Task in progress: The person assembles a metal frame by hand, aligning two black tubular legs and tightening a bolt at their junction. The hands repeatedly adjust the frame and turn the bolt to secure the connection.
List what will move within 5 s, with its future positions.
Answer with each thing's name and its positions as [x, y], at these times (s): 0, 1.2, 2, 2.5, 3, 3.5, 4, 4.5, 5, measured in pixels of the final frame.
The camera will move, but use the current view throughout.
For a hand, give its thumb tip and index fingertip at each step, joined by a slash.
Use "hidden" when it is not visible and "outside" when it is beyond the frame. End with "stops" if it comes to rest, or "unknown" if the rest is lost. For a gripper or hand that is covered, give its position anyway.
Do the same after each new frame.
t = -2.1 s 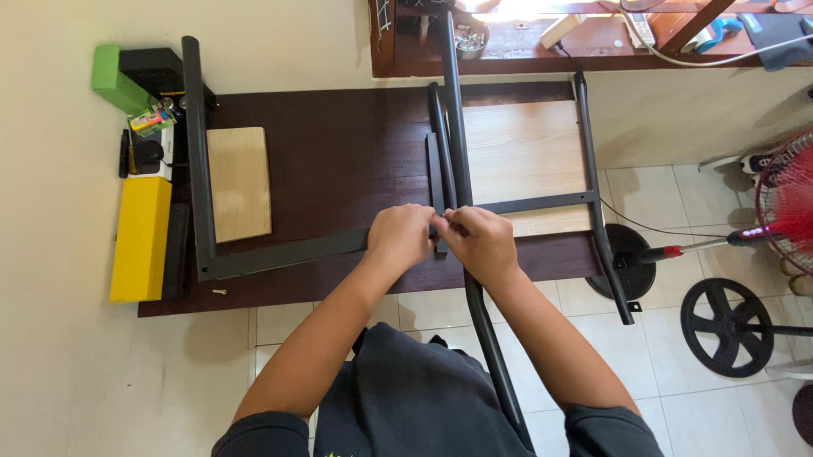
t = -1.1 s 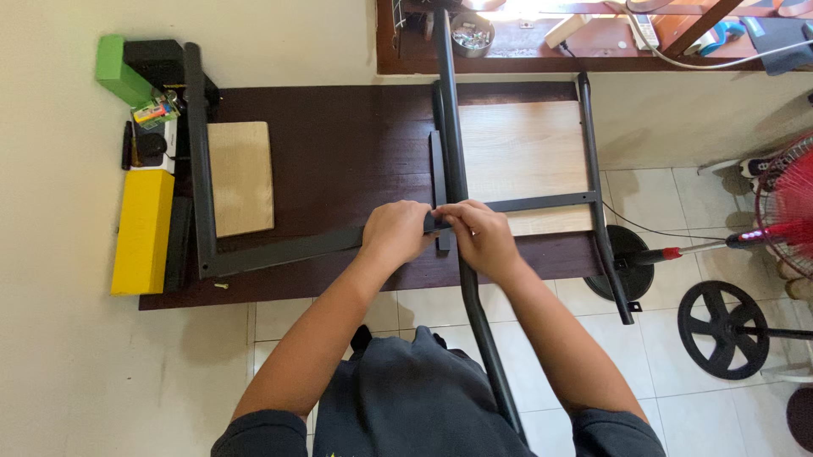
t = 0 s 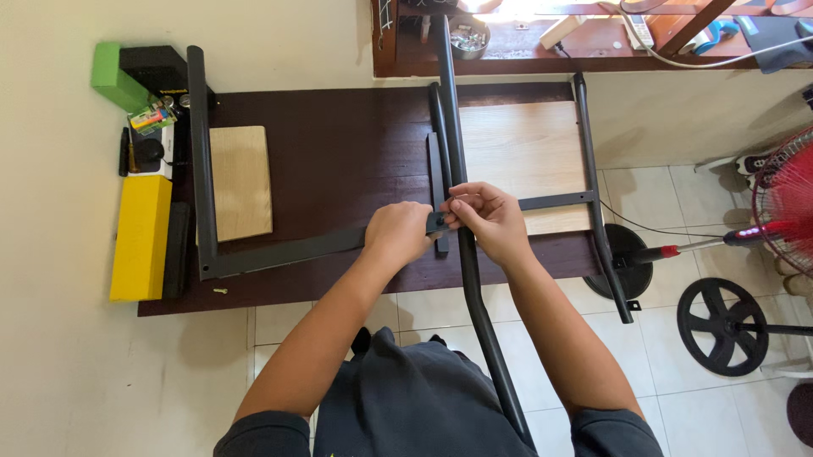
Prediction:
right hand: [456, 202]/[450, 192] [439, 211]/[452, 214] [457, 204]/[452, 206] [446, 200]/[440, 214] [440, 199]/[441, 197] [433, 209]/[444, 197] [440, 222]/[435, 217] [437, 208]/[457, 218] [447, 209]/[461, 228]

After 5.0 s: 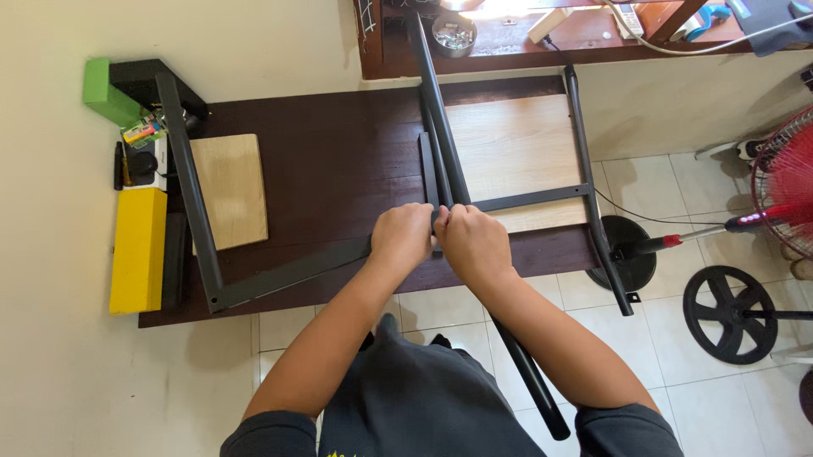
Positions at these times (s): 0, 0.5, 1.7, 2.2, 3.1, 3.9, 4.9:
left hand: [431, 237]/[424, 228] [429, 241]/[422, 229] [424, 242]/[416, 231] [414, 245]/[412, 237] [424, 244]/[415, 226] [422, 245]/[420, 223] [415, 237]/[415, 229]
right hand: [442, 211]/[457, 230] [444, 214]/[458, 225] [445, 226]/[438, 217] [433, 238]/[432, 231] [423, 223]/[428, 222] [423, 229]/[448, 236] [435, 231]/[442, 227]

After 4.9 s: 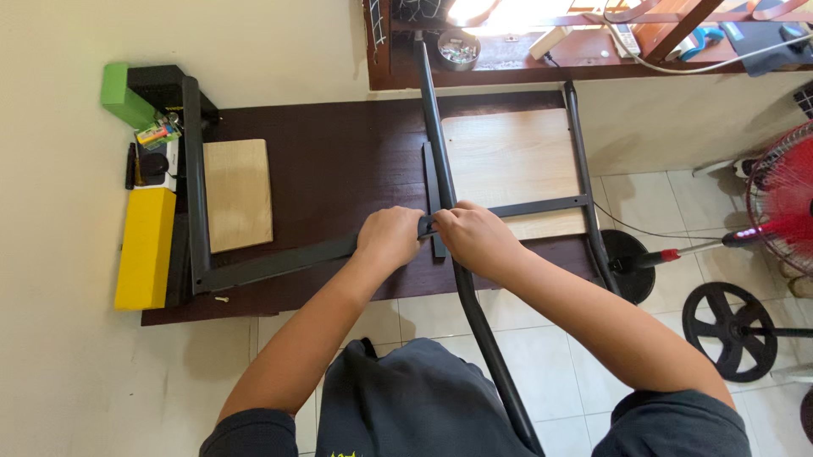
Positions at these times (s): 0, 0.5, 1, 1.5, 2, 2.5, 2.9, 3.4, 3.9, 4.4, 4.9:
right hand: [437, 232]/[444, 228] [452, 229]/[427, 217] [427, 222]/[452, 227] [444, 237]/[434, 232] [429, 221]/[450, 225] [440, 231]/[440, 224] [454, 231]/[436, 221] [448, 230]/[435, 224] [442, 238]/[443, 233] [429, 224]/[447, 216] [438, 230]/[427, 219]

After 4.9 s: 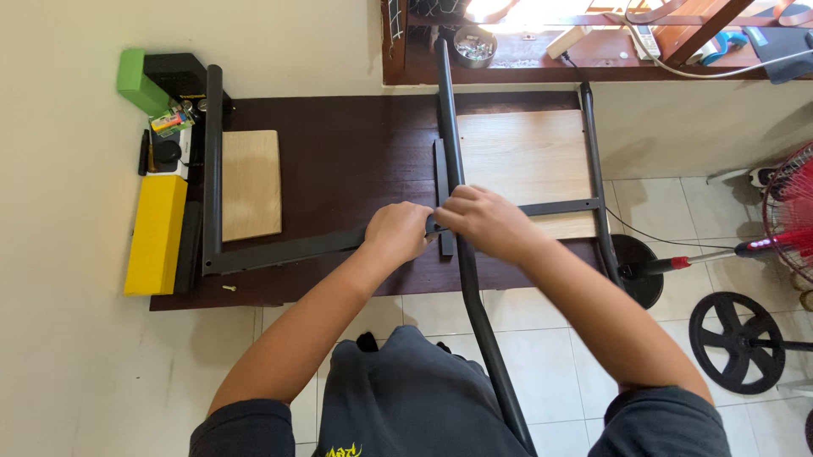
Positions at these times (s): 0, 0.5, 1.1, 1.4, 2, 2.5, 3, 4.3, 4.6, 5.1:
black metal leg frame with flat crossbar: [330, 242] [332, 241] [330, 241] [331, 241] [333, 249] [336, 249] [334, 247] [339, 262] stops
small silver Allen key: [437, 221] [442, 222] [440, 220] [441, 222] [448, 216] [453, 220] [447, 227] [451, 225] [455, 216] [443, 217]
left hand: [425, 238]/[426, 226] [429, 236]/[427, 226] [432, 236]/[425, 226] [435, 237]/[428, 229] [427, 239]/[431, 219] [438, 241]/[430, 227] [439, 245]/[433, 231] [438, 237]/[429, 232] [432, 233]/[429, 225] [437, 223]/[428, 226]
right hand: [448, 225]/[437, 213] [433, 224]/[438, 215] [443, 217]/[444, 213] [446, 211]/[437, 215] [448, 208]/[449, 207] [445, 217]/[449, 215] [454, 223]/[441, 223] [435, 219]/[439, 217] [441, 213]/[465, 230] [444, 210]/[461, 224]

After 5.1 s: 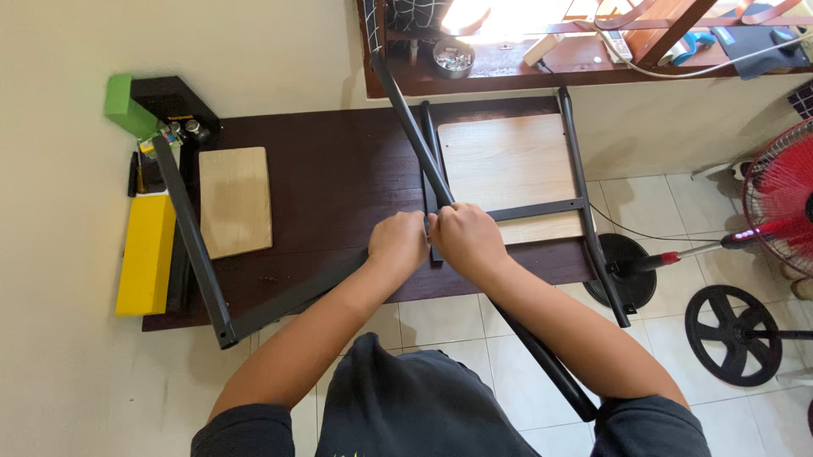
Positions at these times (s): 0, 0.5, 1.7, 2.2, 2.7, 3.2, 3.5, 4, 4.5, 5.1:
black metal leg frame with flat crossbar: [334, 273] [321, 262] [319, 263] [315, 271] [329, 270] [349, 276] [348, 278] [339, 274] [323, 266] [322, 268]
small silver Allen key: [431, 226] [426, 234] [427, 230] [432, 223] [437, 216] [454, 222] [452, 224] [440, 226] [428, 236] [434, 225]
small metal bolt: hidden [424, 241] [420, 237] hidden hidden hidden hidden [437, 231] [426, 242] hidden
left hand: [426, 232]/[417, 235] [420, 252]/[417, 246] [418, 249]/[410, 242] [416, 246]/[403, 240] [433, 243]/[417, 236] [434, 236]/[430, 235] [438, 238]/[432, 238] [443, 246]/[424, 239] [424, 252]/[418, 243] [418, 246]/[417, 240]
right hand: [430, 219]/[448, 231] [445, 238]/[430, 234] [438, 234]/[432, 225] [409, 230]/[418, 232] [429, 219]/[441, 216] [455, 213]/[459, 229] [453, 213]/[466, 233] [442, 226]/[451, 225] [452, 239]/[431, 229] [420, 225]/[439, 231]

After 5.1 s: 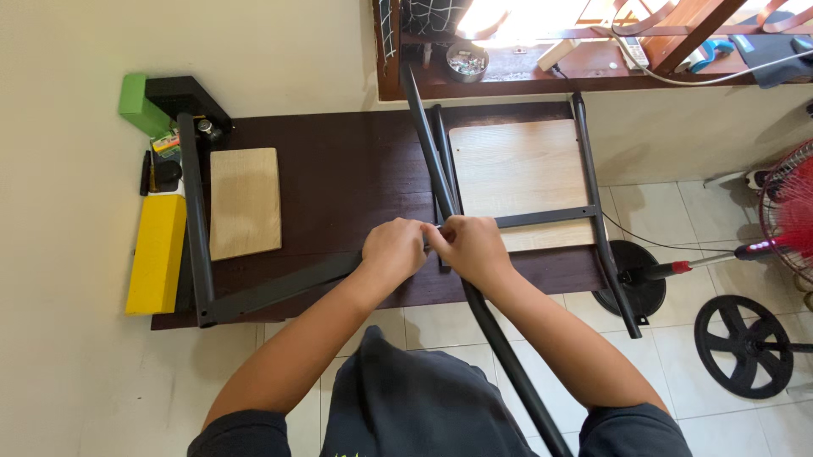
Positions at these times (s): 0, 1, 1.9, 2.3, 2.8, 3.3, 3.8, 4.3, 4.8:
small silver Allen key: [440, 228] [433, 233] [433, 245] [439, 230] [434, 227] [431, 232] [435, 220] [435, 227] [446, 226]
left hand: [423, 249]/[422, 244] [430, 251]/[420, 244] [436, 260]/[423, 250] [435, 254]/[424, 244] [431, 242]/[420, 239] [432, 251]/[420, 240] [429, 245]/[419, 241] stops
right hand: [425, 229]/[444, 235] [462, 235]/[434, 224] [443, 237]/[438, 238] [437, 226]/[440, 219] [434, 215]/[453, 227] [437, 234]/[436, 227] [445, 211]/[440, 208] [442, 227]/[439, 223] [451, 226]/[453, 225]

